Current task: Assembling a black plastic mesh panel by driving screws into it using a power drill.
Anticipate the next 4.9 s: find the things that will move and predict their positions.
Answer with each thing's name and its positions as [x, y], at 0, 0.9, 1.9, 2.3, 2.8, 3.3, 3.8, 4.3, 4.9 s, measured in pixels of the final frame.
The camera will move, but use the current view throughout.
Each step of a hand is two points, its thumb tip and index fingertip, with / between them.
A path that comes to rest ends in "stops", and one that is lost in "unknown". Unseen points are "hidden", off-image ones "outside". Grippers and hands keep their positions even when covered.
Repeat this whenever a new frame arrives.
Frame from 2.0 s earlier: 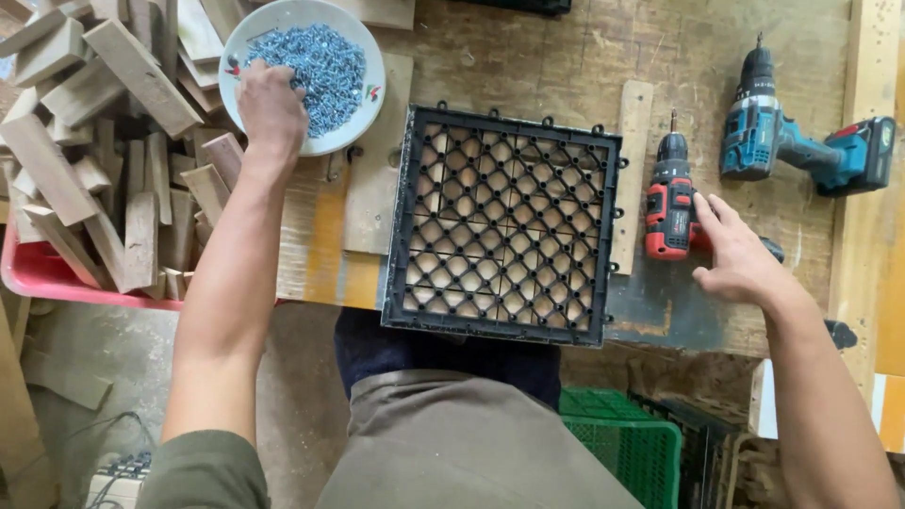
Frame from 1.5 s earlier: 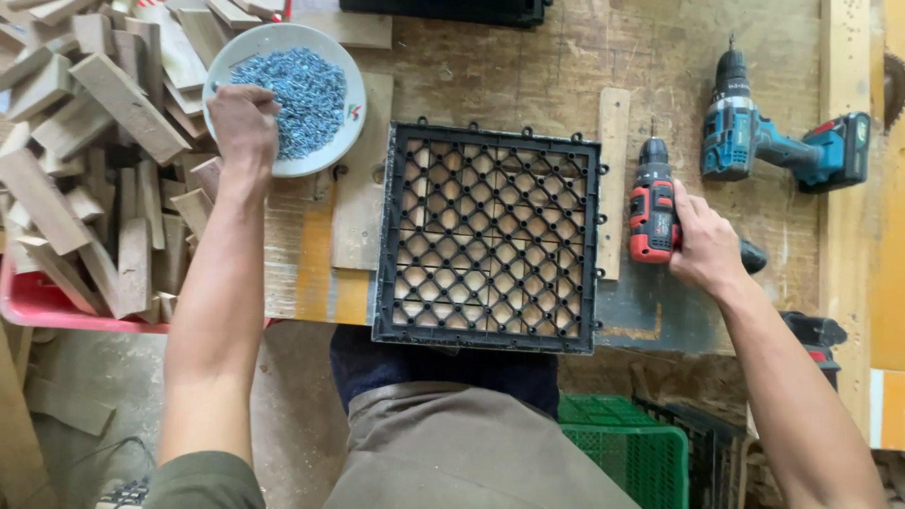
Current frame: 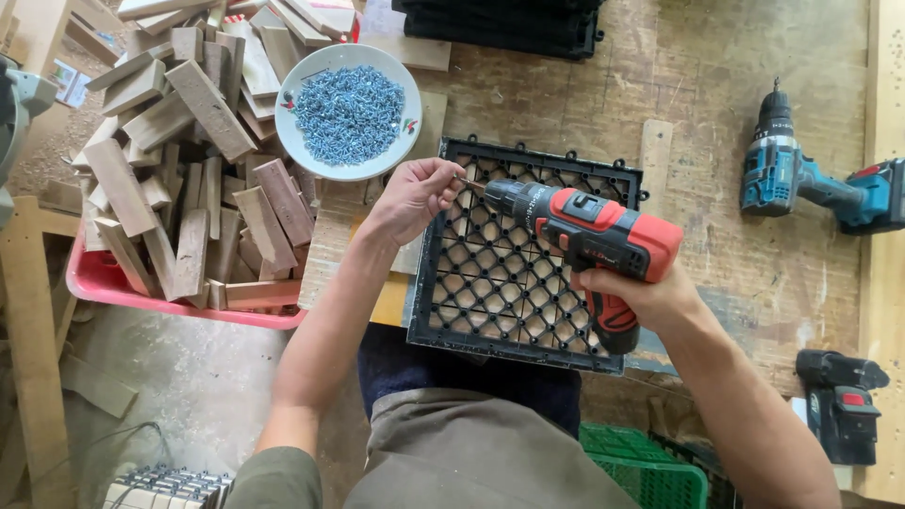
red and black cordless drill: [601, 238] [667, 230] [753, 138] [724, 126] [711, 141] [701, 260] [574, 290] [562, 279] [526, 295]
small silver screw: [461, 178] [512, 161] [624, 163] hidden hidden hidden hidden hidden hidden
left hand: [454, 164]/[461, 171] [502, 167]/[517, 176] [639, 265]/[596, 183] [640, 267]/[597, 186] [639, 270]/[599, 185] [478, 214]/[489, 206] [445, 210]/[460, 198] stops
right hand: [555, 279]/[568, 263] [636, 270]/[635, 235] [741, 194]/[729, 184] [724, 182]/[729, 186] [728, 187]/[718, 172] [672, 301]/[682, 270] [553, 327]/[550, 300] [555, 311]/[554, 287] [532, 312]/[535, 252]

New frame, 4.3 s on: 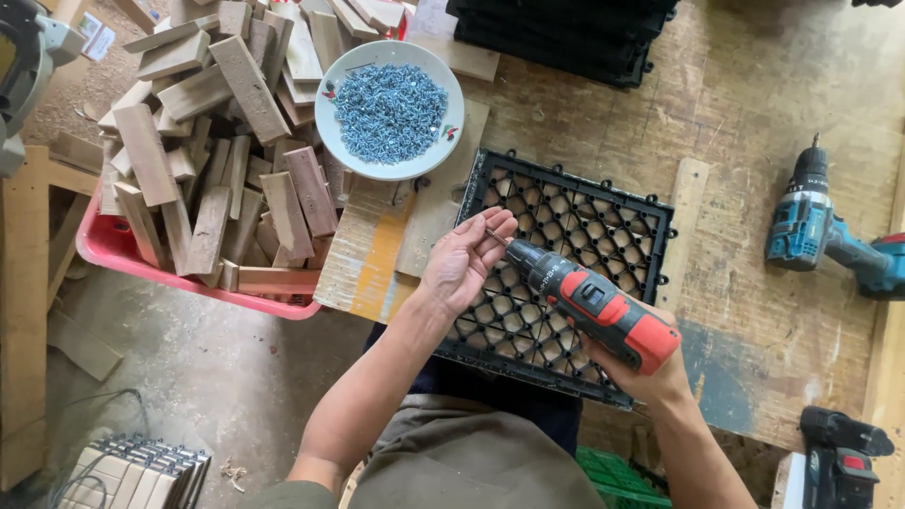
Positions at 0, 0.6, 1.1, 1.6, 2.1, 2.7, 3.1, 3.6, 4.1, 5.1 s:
red and black cordless drill: [602, 310] [571, 326] [624, 166] [565, 132] [548, 131] [725, 208] [745, 361] [715, 348] [688, 340] [630, 340]
small silver screw: [488, 230] [483, 231] [495, 170] hidden hidden hidden hidden hidden hidden hidden
small silver screw: hidden hidden hidden hidden hidden hidden hidden hidden [382, 105] [528, 216]
left hand: [482, 217]/[497, 207] [487, 218]/[502, 214] [535, 252]/[509, 195] [537, 259]/[510, 201] [539, 259]/[509, 201] [527, 237]/[506, 184] [384, 120]/[381, 121] [369, 85]/[371, 82] [378, 106]/[380, 92] [525, 200]/[527, 210]
right hand: [584, 339]/[587, 315] [565, 338]/[576, 278] [629, 211]/[621, 187] [566, 179]/[580, 155] [549, 181]/[562, 146] [685, 253]/[705, 218] [702, 378]/[718, 336] [677, 369]/[686, 343] [651, 363]/[653, 327] [600, 360]/[604, 344]

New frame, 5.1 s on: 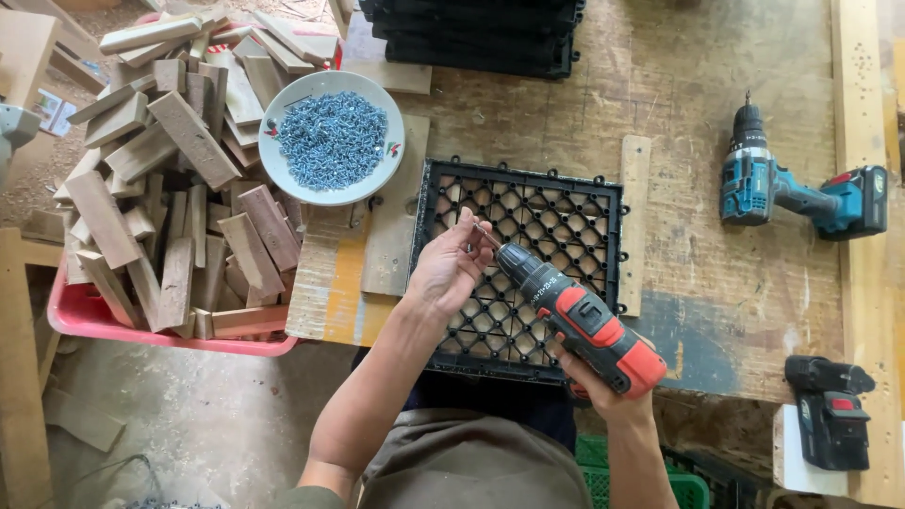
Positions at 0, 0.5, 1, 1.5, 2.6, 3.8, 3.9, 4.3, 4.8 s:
red and black cordless drill: [591, 328] [590, 333] [739, 301] [739, 231] [711, 206] [633, 337] [628, 339] [623, 348] [608, 347]
small silver screw: [475, 223] [484, 229] [577, 228] [607, 227] hidden hidden hidden hidden hidden
left hand: [469, 209]/[474, 218] [479, 215]/[482, 222] [534, 232]/[543, 258] [541, 247]/[566, 219] [539, 252]/[568, 218] [494, 249]/[516, 246] [495, 251]/[515, 245] [489, 252]/[504, 244] [489, 251]/[508, 246]
right hand: [566, 352]/[568, 336] [565, 349]/[573, 320] [700, 342]/[711, 319] [732, 275]/[738, 265] [716, 243]/[726, 241] [613, 377]/[617, 353] [607, 379]/[605, 348] [603, 382]/[605, 341] [589, 376]/[594, 321]

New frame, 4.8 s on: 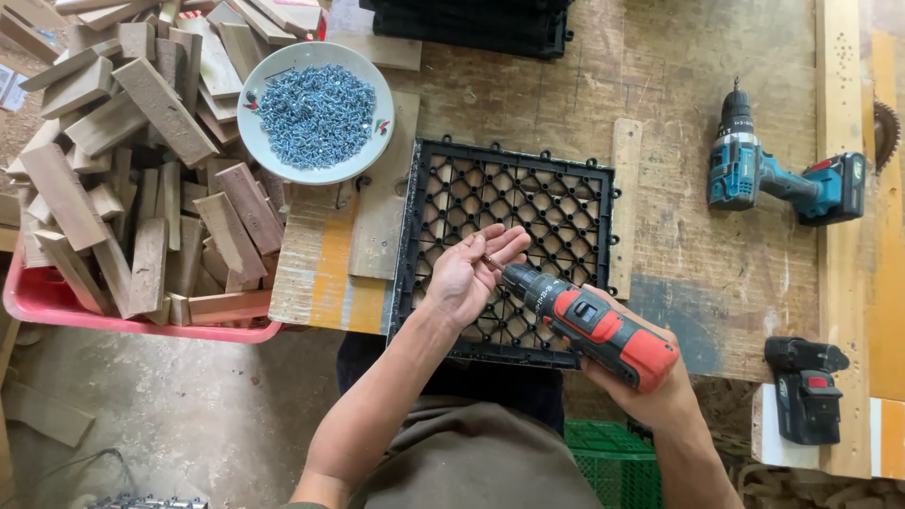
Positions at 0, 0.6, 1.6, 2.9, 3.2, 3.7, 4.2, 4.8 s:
red and black cordless drill: [601, 329] [595, 330] [760, 294] [697, 231] [734, 270] [665, 337] [665, 345] [753, 313]
small silver screw: [486, 259] [482, 253] [613, 243] hidden hidden hidden hidden hidden
small silver screw: hidden hidden hidden hidden hidden [522, 264] [530, 260] [609, 283]
left hand: [481, 234]/[500, 229] [473, 237]/[492, 229] [503, 250]/[520, 243] [494, 258]/[517, 259] [508, 263]/[510, 269] [516, 250]/[521, 255] [525, 246]/[532, 257] [599, 337]/[599, 255]
right hand: [582, 359]/[587, 304] [578, 360]/[587, 293] [730, 326]/[724, 302] [702, 270]/[696, 249] [721, 312]/[741, 298] [644, 372]/[648, 332] [637, 371]/[633, 344] [746, 357]/[766, 345]

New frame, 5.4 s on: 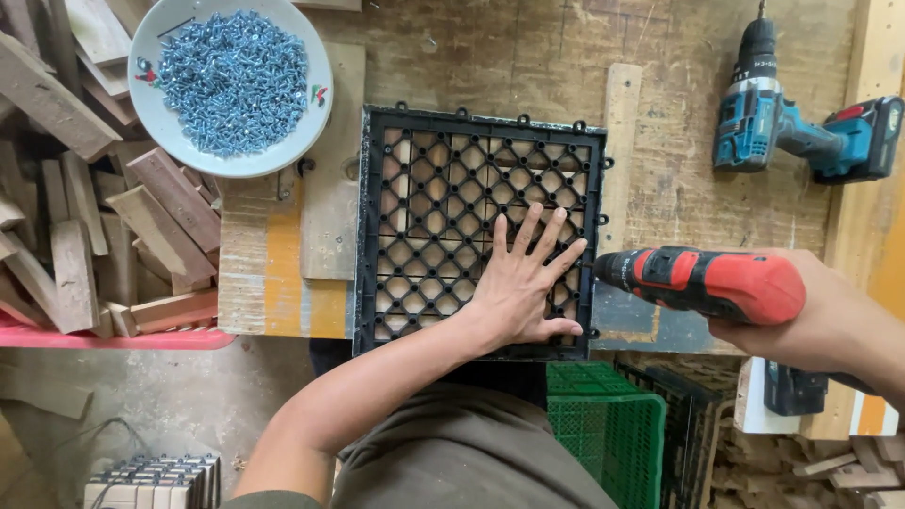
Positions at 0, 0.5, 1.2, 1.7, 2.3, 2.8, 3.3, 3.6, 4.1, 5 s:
red and black cordless drill: [714, 286] [692, 293] [744, 304] [678, 316] [648, 309] [637, 314] [629, 318] [622, 334] [646, 340] [723, 373]
small silver screw: hidden hidden hidden hidden hidden hidden [452, 204] [481, 233] [500, 256] [582, 328]
handful of silver screws: hidden hidden hidden hidden [206, 80] [258, 90] hidden hidden hidden hidden
left hand: [581, 333]/[583, 241] [580, 334]/[584, 241] [269, 102]/[238, 65] [237, 85]/[245, 89] [191, 67]/[192, 65] [234, 58]/[243, 64] [447, 211]/[457, 180] [478, 225]/[480, 225] [499, 249]/[498, 257] [523, 255]/[522, 210]
right hand: [718, 327]/[724, 304] [709, 321]/[662, 258] [718, 356]/[722, 313] [648, 362]/[657, 329] [628, 355]/[646, 346] [609, 358]/[617, 323] [595, 352]/[598, 326] [591, 362]/[596, 337] [614, 370]/[616, 347] [741, 413]/[757, 408]

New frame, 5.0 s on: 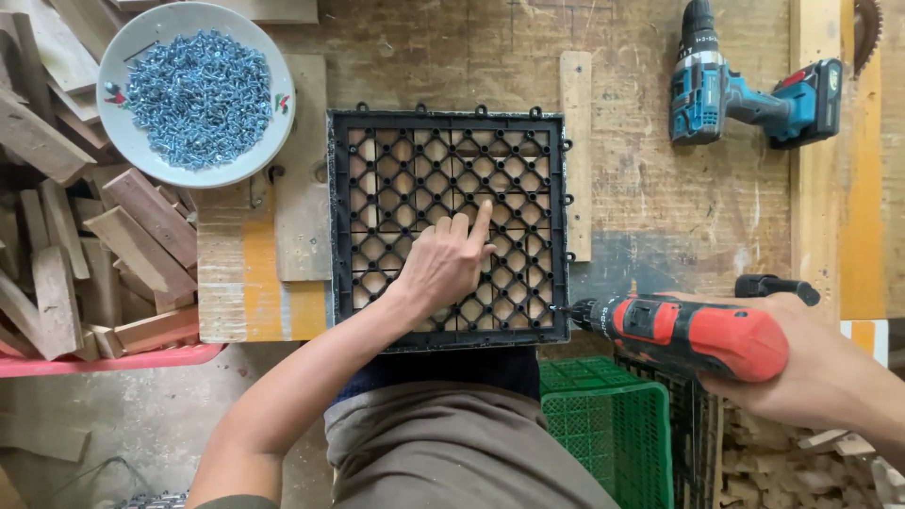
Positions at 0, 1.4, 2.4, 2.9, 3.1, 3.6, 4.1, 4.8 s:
red and black cordless drill: [690, 336] [619, 273] [584, 271] [621, 274] [652, 274] [654, 261] [621, 237] [631, 243]
small silver screw: hidden [424, 212] [439, 232] [463, 238] [498, 242] [522, 247] hidden hidden
left hand: [491, 242]/[485, 199] [418, 209]/[435, 190] [435, 227]/[450, 215] [434, 230]/[450, 219] [410, 208]/[422, 207] [396, 204]/[421, 204] [397, 201]/[420, 204] [411, 202]/[419, 209]
right hand: [711, 373]/[726, 366] [600, 322]/[612, 298] [578, 318]/[580, 291] [610, 324]/[622, 303] [650, 322]/[655, 308] [660, 309]/[664, 288] [634, 279]/[636, 251] [648, 283]/[670, 268]

